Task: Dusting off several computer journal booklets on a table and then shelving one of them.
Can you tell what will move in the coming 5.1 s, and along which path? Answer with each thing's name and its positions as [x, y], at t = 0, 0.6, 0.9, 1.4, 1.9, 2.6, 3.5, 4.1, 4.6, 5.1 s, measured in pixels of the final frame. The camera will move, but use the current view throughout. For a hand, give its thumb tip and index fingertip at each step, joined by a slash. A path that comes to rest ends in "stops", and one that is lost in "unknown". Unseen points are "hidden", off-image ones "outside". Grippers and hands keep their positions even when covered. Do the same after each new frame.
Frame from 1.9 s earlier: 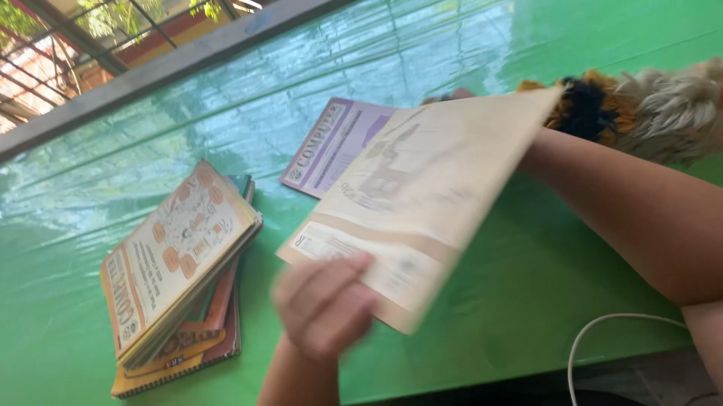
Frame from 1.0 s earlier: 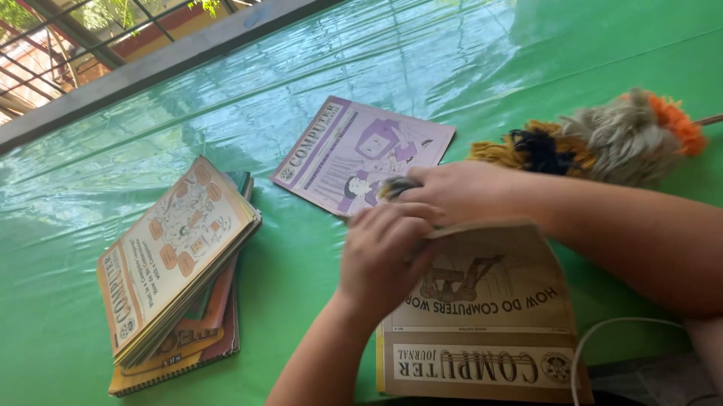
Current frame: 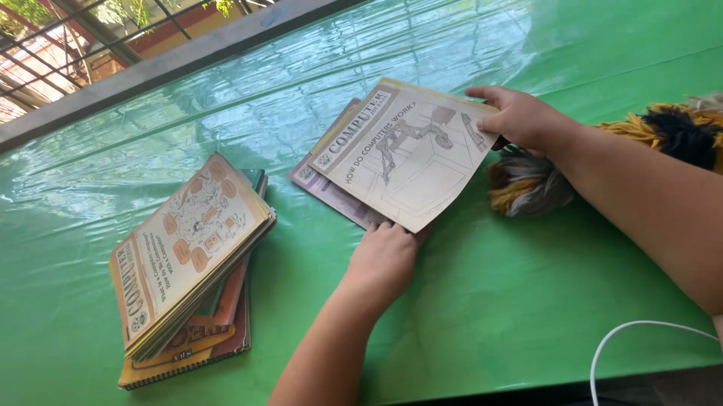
beige 'How Do Computers Work?' booklet: [404, 152] [369, 148] [377, 146] [384, 164] [392, 182] [389, 118] [372, 102] [335, 127] [360, 179] [340, 168]
purple computer journal booklet: [330, 186] [330, 186] [330, 186] [395, 243] [394, 261] hidden hidden hidden hidden hidden
multicolored yarn duster: [672, 138] [672, 138] [672, 138] [672, 138] [672, 138] [672, 138] [672, 138] [672, 138] [672, 138] [566, 154]
left hand: [411, 253]/[410, 248] [377, 232]/[377, 244] [350, 205]/[320, 192] [344, 191]/[314, 187] [339, 189]/[309, 190] [323, 189]/[313, 172] [347, 196]/[324, 182] [345, 181]/[319, 164] [354, 194]/[313, 176] [284, 204]/[249, 196]
right hand: [476, 123]/[466, 92] [447, 141]/[452, 111] [433, 173]/[425, 144] [436, 159]/[439, 122] [446, 173]/[444, 154] [448, 126]/[444, 88] [464, 131]/[462, 82] [431, 139]/[429, 91] [441, 184]/[434, 122] [469, 214]/[467, 195]

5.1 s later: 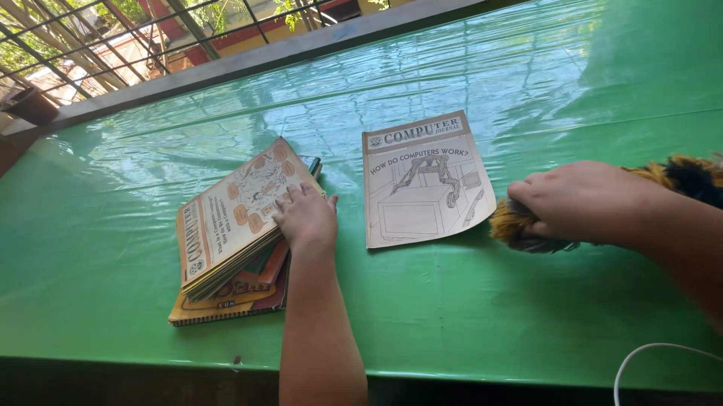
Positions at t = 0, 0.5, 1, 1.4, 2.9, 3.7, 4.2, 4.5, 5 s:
orange computer journal booklet: [243, 211] [243, 211] [264, 211] [377, 150] [561, 301] [561, 301] [551, 286] [551, 292] [533, 288]
multicolored yarn duster: [678, 183] [615, 216] [632, 206] [671, 195] [667, 226] [678, 159] [706, 134] [706, 132] [716, 126]
left hand: [334, 195]/[300, 182] [321, 200]/[308, 193] [318, 186]/[307, 182] [367, 183]/[362, 193] [449, 232]/[465, 212] [455, 216]/[461, 204] [486, 205]/[488, 195] [486, 201]/[485, 194] [479, 204]/[483, 192]
right hand: [530, 233]/[529, 213] [465, 240]/[448, 218] [478, 259]/[453, 217] [495, 225]/[482, 204] [479, 251]/[463, 249] [529, 215]/[486, 191] [554, 190]/[517, 157] [551, 182]/[517, 153] [560, 174]/[530, 136]

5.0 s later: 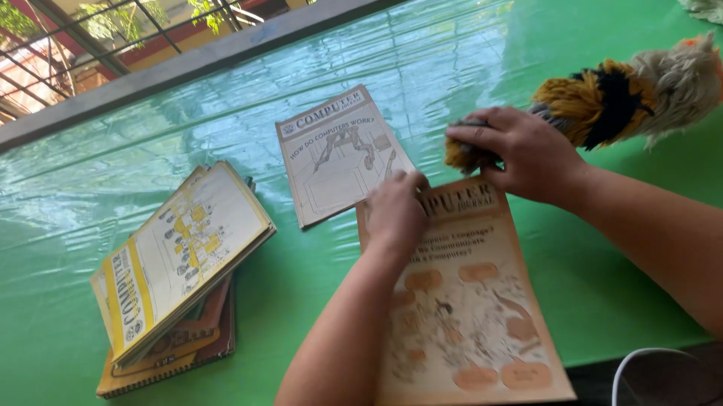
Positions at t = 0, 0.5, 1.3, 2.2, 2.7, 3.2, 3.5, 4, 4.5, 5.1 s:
orange computer journal booklet: [458, 293] [446, 292] [469, 253] [458, 263] [460, 260] [459, 269] [456, 263] [457, 256] [437, 249] [413, 264]
multicolored yarn duster: [604, 104] [622, 105] [554, 206] [573, 208] [595, 166] [588, 160] [543, 202] [562, 211] [652, 157] [626, 178]
left hand: [419, 203]/[421, 191] [410, 163]/[413, 157] [386, 198]/[408, 187] [381, 197]/[406, 183] [380, 192]/[402, 181] [383, 195]/[407, 181] [384, 193]/[407, 179] [388, 192]/[408, 183] [373, 178]/[388, 170] [341, 168]/[343, 169]
right hand: [484, 165]/[449, 132] [473, 191]/[449, 151] [477, 309]/[435, 321] [469, 317]/[431, 316] [457, 238]/[423, 218] [464, 235]/[433, 211] [468, 319]/[428, 319] [470, 330]/[436, 320] [494, 199]/[483, 172] [469, 236]/[427, 212]

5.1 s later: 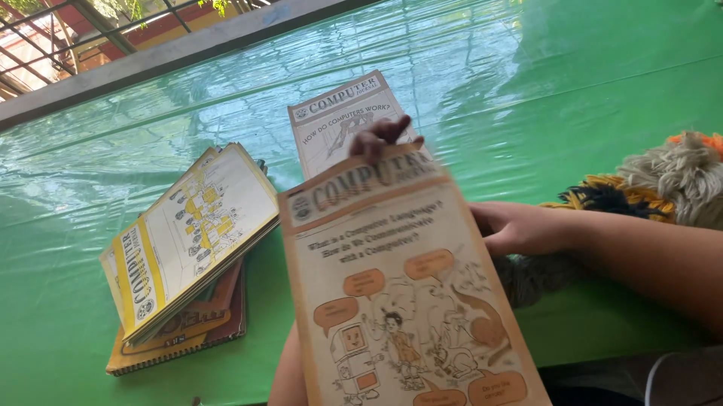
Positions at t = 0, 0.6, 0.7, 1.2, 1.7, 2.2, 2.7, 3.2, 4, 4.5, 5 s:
orange computer journal booklet: [401, 299] [442, 271] [446, 261] [407, 158] [378, 189] [386, 191] [359, 195] [264, 261] outside outside outside
left hand: [338, 175]/[340, 176] [359, 193]/[380, 186] [356, 192]/[380, 185] [379, 205]/[372, 204] [362, 210]/[339, 207] [365, 202]/[339, 204] [340, 229]/[339, 220] [248, 331]/[237, 328] outside outside outside
right hand: [463, 252]/[422, 224] [487, 225]/[461, 199] [478, 222]/[448, 190] [416, 158]/[404, 136] [416, 170]/[427, 153] [412, 191]/[423, 173] [395, 209]/[390, 187] [324, 264]/[309, 249] outside outside outside

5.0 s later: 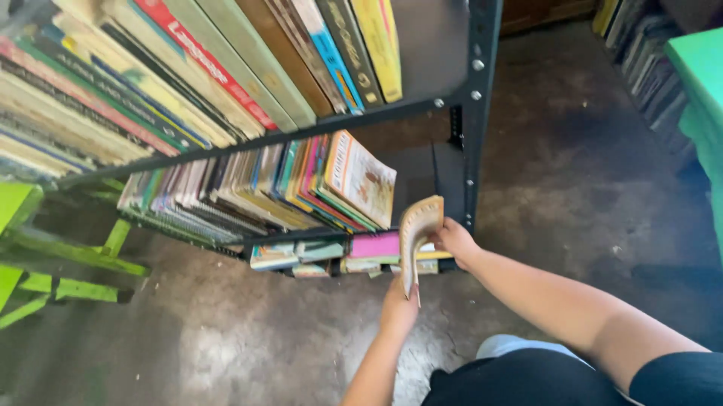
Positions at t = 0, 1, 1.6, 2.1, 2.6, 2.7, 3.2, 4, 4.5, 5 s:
orange computer journal booklet: [418, 231] [372, 241] [393, 241] [408, 228] [419, 214] [421, 214] [399, 219] [426, 220] [412, 219] [426, 205]
left hand: [416, 283]/[404, 273] [383, 247]/[379, 245] [414, 249]/[428, 263] [432, 250]/[433, 251] [433, 251]/[431, 246] [431, 251]/[430, 247] [428, 254]/[432, 254] [426, 234]/[426, 228] [435, 230]/[436, 223] [491, 232]/[492, 227]
right hand: [437, 228]/[432, 223] [375, 235]/[383, 227] [398, 237]/[397, 223] [397, 225]/[401, 222] [399, 231]/[402, 223] [400, 235]/[401, 224] [414, 243]/[420, 235] [436, 215]/[441, 224] [438, 206]/[443, 215] [495, 211]/[500, 215]

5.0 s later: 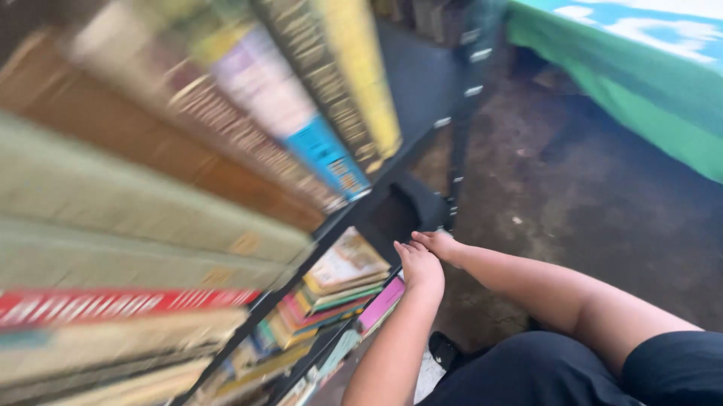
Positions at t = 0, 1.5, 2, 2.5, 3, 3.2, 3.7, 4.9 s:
left hand: [424, 253]/[419, 247] outside outside outside outside outside outside outside
right hand: [413, 230]/[417, 232] outside outside outside outside outside outside outside

